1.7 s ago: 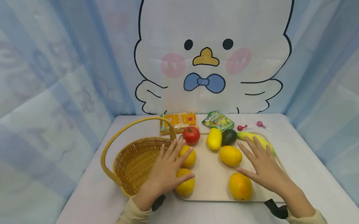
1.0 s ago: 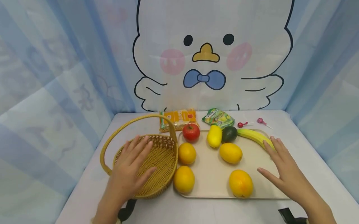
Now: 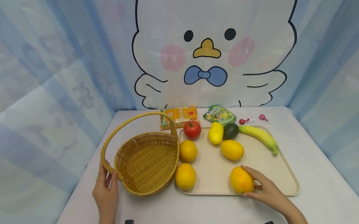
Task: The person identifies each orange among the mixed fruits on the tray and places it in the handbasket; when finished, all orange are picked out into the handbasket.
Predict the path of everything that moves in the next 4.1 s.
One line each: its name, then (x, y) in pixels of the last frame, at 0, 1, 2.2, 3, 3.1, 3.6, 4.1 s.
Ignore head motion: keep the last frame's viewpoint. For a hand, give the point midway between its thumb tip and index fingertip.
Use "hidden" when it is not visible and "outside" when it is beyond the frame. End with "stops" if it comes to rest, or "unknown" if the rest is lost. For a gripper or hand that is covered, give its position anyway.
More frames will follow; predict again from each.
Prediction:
orange: (242, 180) (240, 172) (218, 152) (202, 148) (201, 148) (195, 148) (189, 148)
right hand: (241, 177) (240, 172) (219, 151) (204, 148) (203, 147) (196, 148) (190, 148)

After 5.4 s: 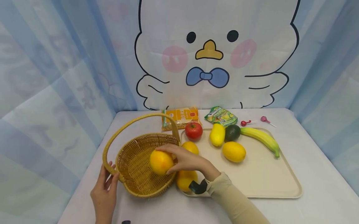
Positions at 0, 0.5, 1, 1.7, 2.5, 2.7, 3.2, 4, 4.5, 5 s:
orange: (161, 162) (158, 164) (154, 168) (151, 174) (149, 182) (150, 180) (154, 175) stops
right hand: (162, 160) (159, 162) (154, 165) (150, 172) (149, 179) unknown

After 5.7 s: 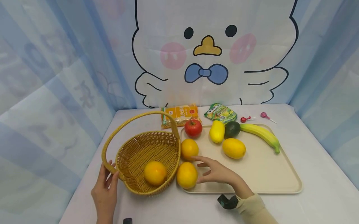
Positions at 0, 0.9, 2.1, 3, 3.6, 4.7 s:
orange: (187, 175) (187, 176) (192, 168) (196, 152) (188, 150) (169, 149)
right hand: (194, 167) (187, 172) (193, 166) (196, 150) (188, 148) (169, 147)

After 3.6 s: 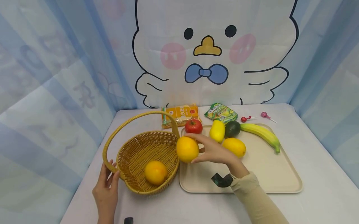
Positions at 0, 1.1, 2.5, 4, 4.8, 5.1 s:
orange: (187, 149) (169, 148) (164, 152) (166, 160) stops
right hand: (188, 148) (170, 146) (165, 150) (164, 158) (162, 152) (163, 150)

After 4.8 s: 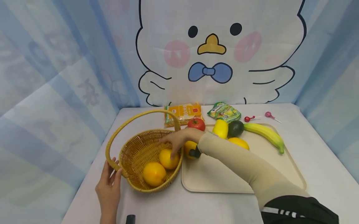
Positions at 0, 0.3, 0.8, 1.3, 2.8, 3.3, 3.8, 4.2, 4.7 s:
right hand: (165, 151) (166, 149) (180, 140) (212, 125) (237, 144) stops

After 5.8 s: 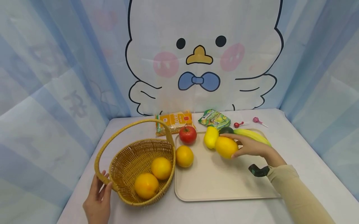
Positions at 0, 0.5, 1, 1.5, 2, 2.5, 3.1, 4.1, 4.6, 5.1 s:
oval yellow-orange fruit: (227, 147) (225, 144) (224, 143) (221, 144) (216, 144) (211, 144) (206, 145) (191, 146) (180, 150) (171, 151)
right hand: (225, 145) (223, 143) (223, 142) (221, 142) (215, 142) (210, 143) (206, 143) (191, 145) (181, 148) (171, 149)

